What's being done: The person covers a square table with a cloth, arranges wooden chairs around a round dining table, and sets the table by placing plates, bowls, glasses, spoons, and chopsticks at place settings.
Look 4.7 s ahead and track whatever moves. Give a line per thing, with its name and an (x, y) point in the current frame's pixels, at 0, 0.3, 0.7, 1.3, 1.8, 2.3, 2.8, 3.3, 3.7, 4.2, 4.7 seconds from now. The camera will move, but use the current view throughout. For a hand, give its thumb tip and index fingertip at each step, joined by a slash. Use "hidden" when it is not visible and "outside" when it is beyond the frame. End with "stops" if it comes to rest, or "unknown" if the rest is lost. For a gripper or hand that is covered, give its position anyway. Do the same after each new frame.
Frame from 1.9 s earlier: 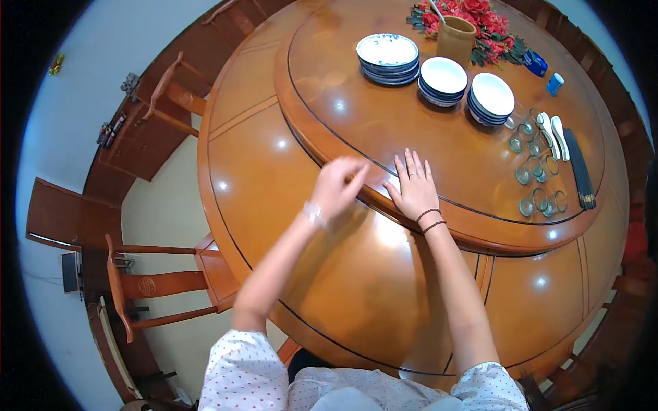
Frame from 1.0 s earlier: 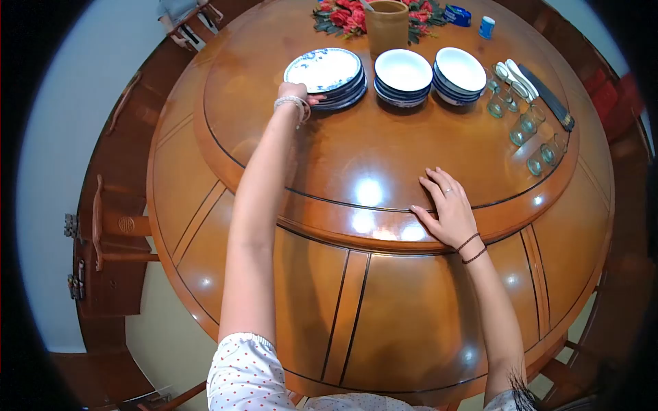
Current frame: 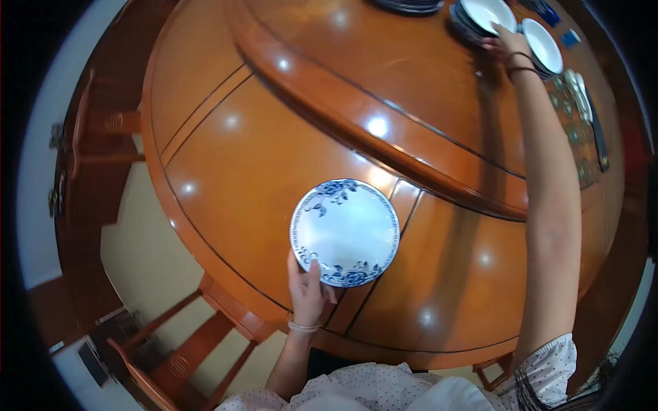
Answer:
round wooden turntable: (442, 57) (442, 57) (442, 57) (442, 57) (442, 57) (442, 57) (475, 50) (485, 56) (465, 77) stops
blue and white floral plate: (344, 232) (340, 241) (338, 242) (345, 240) (348, 239) (349, 237) (368, 248) stops
white bowl with blue rim: (487, 13) (488, 7) (488, 2) (489, 14) (348, 242) (346, 246) (366, 254) stops
clear drinking glass: (576, 174) (576, 174) (576, 174) (576, 174) (576, 174) (576, 174) (576, 174) (576, 174) (509, 143) (457, 175) (345, 254)
white ceramic spoon: (591, 102) (591, 102) (591, 102) (591, 102) (591, 102) (591, 102) (591, 102) (591, 102) (591, 102) (572, 104) (562, 90)
left hand: (316, 263)/(302, 242) (320, 270)/(308, 250) (318, 269)/(306, 249) (323, 271)/(304, 252) (326, 277)/(296, 256) (317, 279)/(294, 258) (363, 237)/(360, 224) (563, 206)/(576, 165) (546, 178)/(536, 131) (497, 209)/(488, 171) (367, 273)/(345, 249)
right hand: (492, 17)/(491, 29) (489, 19)/(491, 29) (497, 16)/(498, 20) (497, 30)/(491, 30) (379, 252)/(385, 237) (392, 255)/(401, 234) (507, 178)/(523, 158) (520, 194)/(524, 160) (548, 257)/(543, 269) (563, 122)/(567, 131) (561, 105)/(562, 107)

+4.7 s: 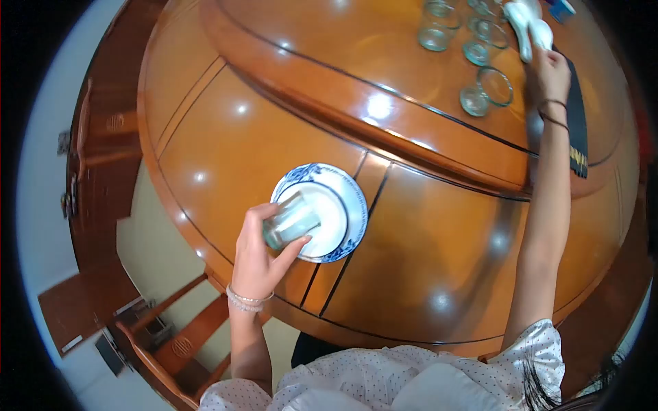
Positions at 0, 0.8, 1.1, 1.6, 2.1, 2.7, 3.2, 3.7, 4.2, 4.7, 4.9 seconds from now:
round wooden turntable: (432, 46) (432, 46) (432, 46) (432, 46) (452, 26) (485, 19) stops
clear drinking glass: (291, 222) (288, 232) (390, 283) stops
white ceramic spoon: (541, 38) (322, 248) (270, 242) (287, 228) (350, 315) stops
pair of black chopsticks: hidden hidden hidden hidden hidden (565, 95) (571, 91) (571, 78) (463, 294) (424, 277) (420, 277)
left hand: (303, 237)/(272, 207) (300, 245)/(283, 211) (270, 264)/(277, 265) (286, 246)/(273, 258) (331, 218)/(314, 198) (568, 132)/(554, 113) (574, 135)/(556, 110) (568, 117)/(552, 100) (427, 368)/(422, 364) (389, 340)/(398, 340) (378, 333)/(390, 334)
right hand: (537, 45)/(542, 51) (325, 308)/(324, 302) (277, 294)/(276, 290) (421, 212)/(422, 193) (446, 178)/(461, 144) (502, 292)/(511, 276) (521, 329)/(526, 314) (528, 353)/(532, 339) (460, 337)/(443, 330) (405, 319)/(405, 330) (399, 326)/(401, 335)

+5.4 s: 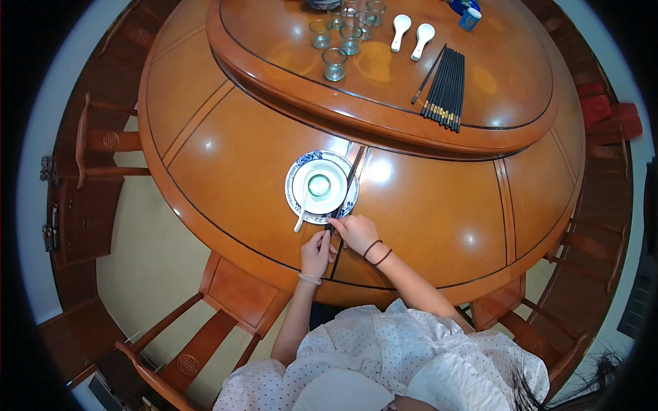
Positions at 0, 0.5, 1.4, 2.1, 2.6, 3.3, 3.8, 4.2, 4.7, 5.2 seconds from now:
round wooden turntable: (389, 43) (389, 43) (402, 42) (409, 29) (400, 40) (413, 60) stops
blue and white floral plate: outside outside outside outside outside outside (395, 31) (404, 39) (460, 129) (439, 221)
white bowl with blue rim: outside outside outside outside outside outside (445, 44) (454, 50) (504, 113) (456, 205)
pair of black chopsticks: (343, 198) (327, 202) stops
left hand: (327, 234)/(332, 235) (304, 240)/(301, 239) (368, 272)/(371, 280) (453, 240)/(451, 238) (403, 177)/(400, 167) (423, 48)/(391, 58) (397, 45)/(392, 47) (407, 54)/(382, 52) (452, 152)/(428, 147) (435, 239)/(410, 240)
right hand: (329, 221)/(341, 234) (377, 163)/(380, 158) (383, 139)/(388, 111) (473, 157)/(474, 134) (520, 156)/(518, 141) (469, 86)/(469, 91) (452, 53)/(454, 61) (466, 55)/(462, 60) (511, 121)/(504, 121) (470, 204)/(468, 206)

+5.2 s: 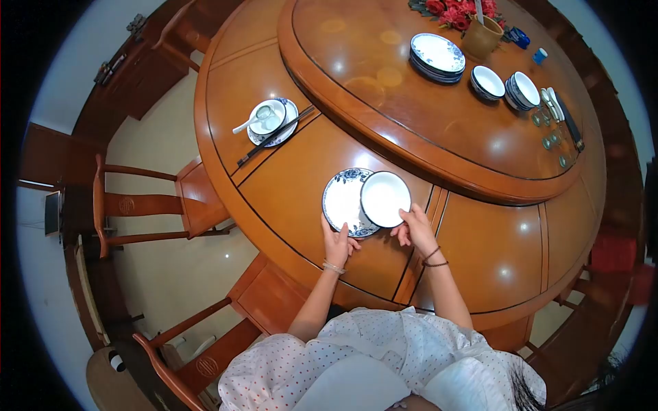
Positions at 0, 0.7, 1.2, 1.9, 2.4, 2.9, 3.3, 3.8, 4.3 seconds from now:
round wooden turntable: (447, 77) (447, 77) (458, 66) (461, 74) (453, 72) (447, 83) stops
white bowl with blue rim: (386, 199) (353, 206) stops
clear drinking glass: (566, 160) (566, 160) (566, 160) (566, 160) (566, 160) (566, 160) (510, 150) (502, 153) (387, 168)
white ceramic spoon: (554, 102) (554, 102) (554, 102) (554, 102) (554, 102) (554, 102) (554, 102) (513, 107) (506, 102)
left hand: (346, 223)/(324, 210) (342, 226)/(323, 214) (309, 237)/(293, 227) (394, 238)/(389, 224) (395, 247)/(390, 236) (499, 178)/(506, 196) (488, 145)/(509, 159) (483, 146)/(492, 156) (362, 181)/(359, 173)
right hand: (402, 209)/(402, 212) (370, 213)/(373, 214) (457, 186)/(466, 167) (430, 171)/(435, 151) (384, 160)/(382, 142) (539, 177)/(534, 182) (515, 132)/(520, 133) (498, 113)/(503, 121) (488, 105)/(495, 111)

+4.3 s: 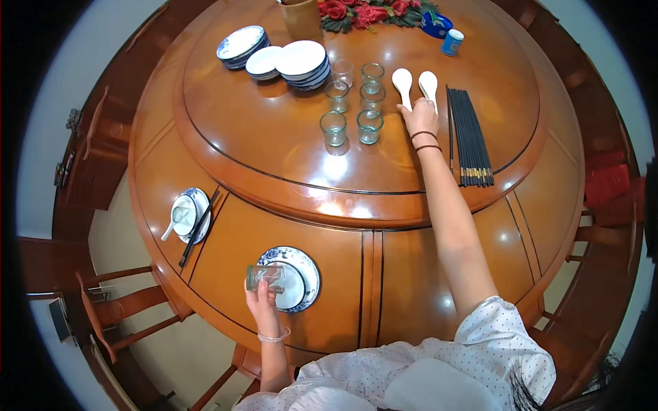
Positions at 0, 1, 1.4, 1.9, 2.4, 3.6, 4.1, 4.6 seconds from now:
clear drinking glass: (265, 278) (281, 291) (274, 294) (279, 289) stops
white ceramic spoon: (429, 88) (355, 256) (271, 328) (261, 314) (267, 300) (268, 305) stops
pair of black chopsticks: hidden hidden hidden hidden hidden (450, 133) (436, 121) (441, 138)
left hand: (264, 279)/(261, 268) (294, 293)/(272, 283) (277, 314)/(252, 294) (269, 314)/(273, 316) (274, 303)/(267, 309) (457, 165)/(443, 157) (442, 164)/(429, 153) (443, 184)/(432, 183)
right hand: (403, 106)/(416, 108) (366, 279)/(365, 278) (293, 344)/(291, 342) (275, 332)/(271, 330) (378, 312)/(375, 315) (443, 210)/(455, 194) (443, 211)/(455, 198) (449, 237)/(449, 228)

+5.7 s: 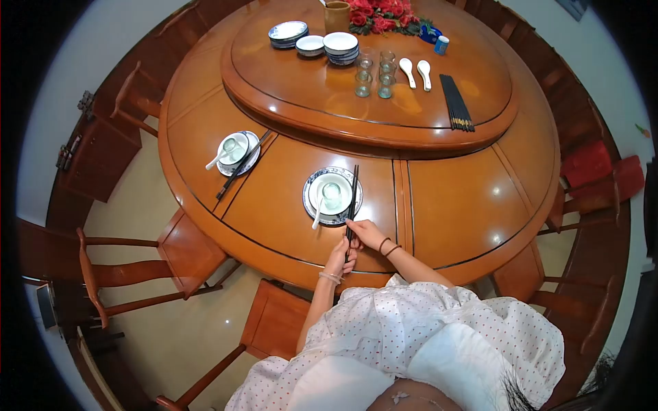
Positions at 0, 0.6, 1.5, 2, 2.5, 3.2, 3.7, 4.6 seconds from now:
round wooden turntable: (368, 67) (368, 67) (369, 63) (366, 69) (365, 68) (373, 79) (372, 92) (372, 92)
blue and white floral plate: (288, 30) (288, 30) (288, 30) (288, 30) (288, 30) (288, 30) (315, 67) (343, 76)
left hand: (345, 236)/(354, 245) (340, 233)/(351, 243) (299, 242)/(302, 257) (309, 211)/(307, 232) (304, 209)/(304, 228) (358, 102)/(352, 100) (331, 70)/(332, 78) (350, 82)/(348, 81)
right hand: (348, 221)/(347, 236) (341, 224)/(348, 238) (376, 136)/(385, 122) (392, 134)/(400, 120) (427, 138)/(429, 124) (430, 123)/(429, 117) (407, 101)/(407, 95) (406, 81)/(409, 87)

